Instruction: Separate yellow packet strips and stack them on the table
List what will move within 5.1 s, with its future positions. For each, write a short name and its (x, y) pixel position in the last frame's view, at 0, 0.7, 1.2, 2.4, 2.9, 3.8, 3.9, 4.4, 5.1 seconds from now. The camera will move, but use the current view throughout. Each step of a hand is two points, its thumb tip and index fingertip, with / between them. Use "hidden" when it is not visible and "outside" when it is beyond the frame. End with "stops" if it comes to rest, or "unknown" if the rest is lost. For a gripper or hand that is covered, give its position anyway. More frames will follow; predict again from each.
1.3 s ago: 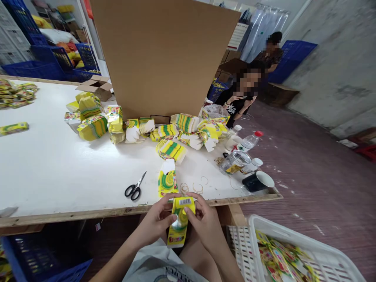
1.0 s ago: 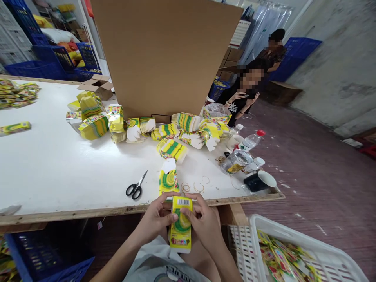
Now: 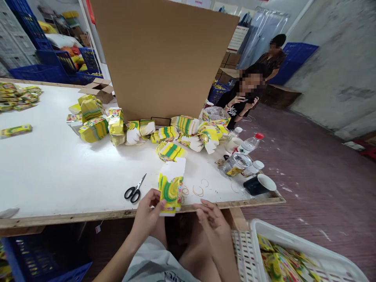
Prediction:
yellow and green carton: (171, 189) (175, 209) (179, 229) (175, 221) (174, 219) hidden hidden hidden hidden
yellow and green carton: hidden (167, 181) (167, 181) (167, 181) (167, 181) (166, 183) (168, 184) (173, 205) (174, 214)
left hand: (168, 200)/(165, 201) (176, 204)/(179, 202) (177, 222)/(175, 205) (176, 215)/(178, 198) (176, 216)/(176, 198) (162, 190)/(159, 182) (166, 194)/(163, 190) (170, 205)/(178, 197) (172, 212)/(171, 193)
right hand: (198, 207)/(200, 202) (178, 212)/(179, 214) (186, 208)/(183, 209) (179, 211)/(181, 200) (179, 210)/(180, 198) (233, 219)/(236, 217) (214, 213)/(215, 210) (181, 208)/(180, 204) (183, 206)/(183, 192)

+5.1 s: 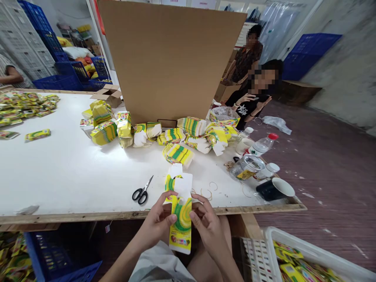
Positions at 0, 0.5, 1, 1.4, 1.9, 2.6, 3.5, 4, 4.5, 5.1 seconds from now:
yellow and green carton: (182, 218) (184, 227) (183, 222) (184, 226) (189, 231) hidden hidden hidden hidden hidden
yellow and green carton: (172, 183) (172, 183) (172, 183) (172, 183) (172, 183) (174, 189) (192, 226) (199, 227) (203, 248) (195, 237)
left hand: (179, 215)/(177, 196) (181, 225)/(176, 194) (182, 221)/(185, 200) (185, 221)/(185, 198) (189, 227)/(190, 203) (171, 196)/(169, 191) (186, 214)/(191, 203) (194, 220)/(192, 202) (195, 239)/(196, 214) (190, 227)/(191, 202)
right hand: (190, 210)/(190, 195) (190, 210)/(185, 210) (187, 212)/(184, 199) (184, 215)/(185, 202) (195, 209)/(190, 204) (226, 218)/(224, 214) (195, 218)/(193, 212) (197, 215)/(198, 220) (206, 220)/(200, 219) (203, 220)/(196, 206)

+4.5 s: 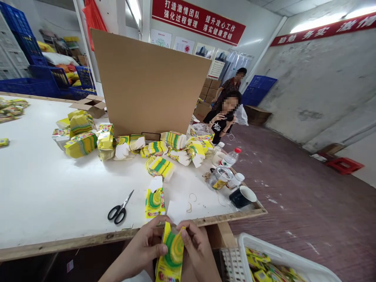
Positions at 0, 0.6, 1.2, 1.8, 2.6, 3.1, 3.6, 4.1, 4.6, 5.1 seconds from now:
yellow and green carton: (172, 249) (168, 242) (168, 242) (224, 248) hidden hidden hidden hidden hidden hidden
yellow and green carton: (155, 200) (155, 200) (155, 200) (156, 198) (164, 226) (167, 225) (171, 255) (169, 240) (168, 242) (168, 244)
left hand: (170, 250)/(173, 225) (167, 239)/(170, 214) (169, 237)/(171, 211) (164, 217)/(159, 199) (158, 223)/(166, 214) (165, 220)/(165, 209) (169, 250)/(168, 226) (168, 237)/(170, 214) stops
right hand: (182, 229)/(176, 230) (179, 229)/(174, 217) (171, 232)/(173, 217) (226, 237)/(223, 230) (173, 227)/(173, 225) (169, 230)/(172, 233) (180, 227)/(179, 233) (177, 228)/(176, 215) (173, 229)/(173, 217) (174, 227)/(174, 216)

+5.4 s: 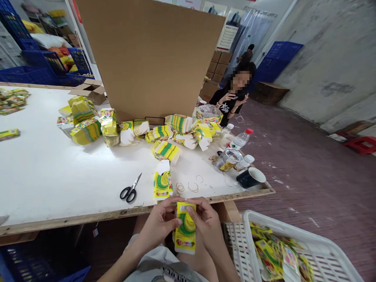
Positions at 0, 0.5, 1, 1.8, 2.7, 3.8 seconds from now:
yellow and green carton: (163, 181) (160, 180) (175, 208) (181, 215) (180, 219) hidden
left hand: (186, 223)/(186, 202) (158, 190)/(156, 182) (169, 205)/(177, 199) (179, 214)/(177, 195) (180, 215)/(181, 195) (156, 187)/(152, 177)
right hand: (188, 206)/(187, 204) (231, 222)/(231, 218) (184, 208)/(184, 205) (186, 209)/(186, 194) (184, 207)/(184, 197) (254, 220)/(256, 214)

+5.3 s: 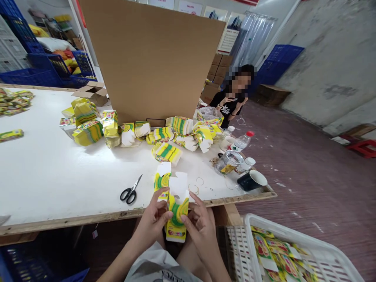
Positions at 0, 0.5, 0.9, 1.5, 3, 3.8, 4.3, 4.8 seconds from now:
yellow and green carton: (177, 210) (178, 229) (178, 219) (175, 221) hidden hidden hidden hidden
yellow and green carton: (162, 181) (162, 181) (162, 181) (162, 181) (163, 183) (178, 210) (180, 209) (182, 230)
left hand: (173, 210)/(170, 190) (176, 222)/(178, 199) (175, 213)/(177, 196) (175, 214)/(176, 194) (159, 190)/(154, 180) (175, 210)/(184, 204) (176, 208)/(172, 188) (179, 223)/(181, 200)
right hand: (183, 214)/(188, 195) (193, 205)/(193, 204) (181, 208)/(182, 196) (180, 209)/(181, 200) (259, 222)/(263, 224) (185, 211)/(184, 207) (184, 211)/(189, 195) (198, 204)/(196, 201)

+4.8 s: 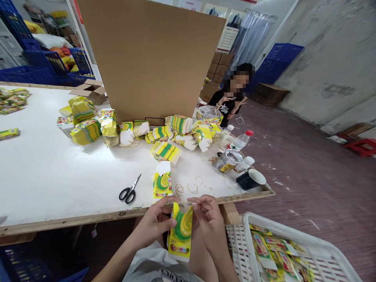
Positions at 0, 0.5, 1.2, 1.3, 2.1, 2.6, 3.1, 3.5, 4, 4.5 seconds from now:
yellow and green carton: (181, 230) (179, 223) (210, 225) (262, 227) hidden hidden hidden hidden hidden hidden
yellow and green carton: (163, 182) (163, 182) (163, 182) (161, 183) (174, 213) (174, 205) (176, 212) (177, 231) (177, 223) (176, 221)
left hand: (178, 223)/(180, 200) (179, 217)/(180, 195) (177, 208)/(175, 193) (164, 194)/(157, 181) (170, 216)/(182, 202) (172, 203)/(174, 197) (175, 214)/(173, 191) (178, 225)/(180, 199) (178, 219)/(179, 197) (177, 216)/(178, 196)
right hand: (197, 203)/(195, 200) (183, 211)/(183, 197) (216, 212)/(216, 211) (247, 218)/(252, 215) (184, 213)/(184, 208) (180, 211)/(182, 213) (184, 211)/(186, 193) (192, 205)/(189, 195) (181, 210)/(182, 197) (181, 208)/(184, 195)

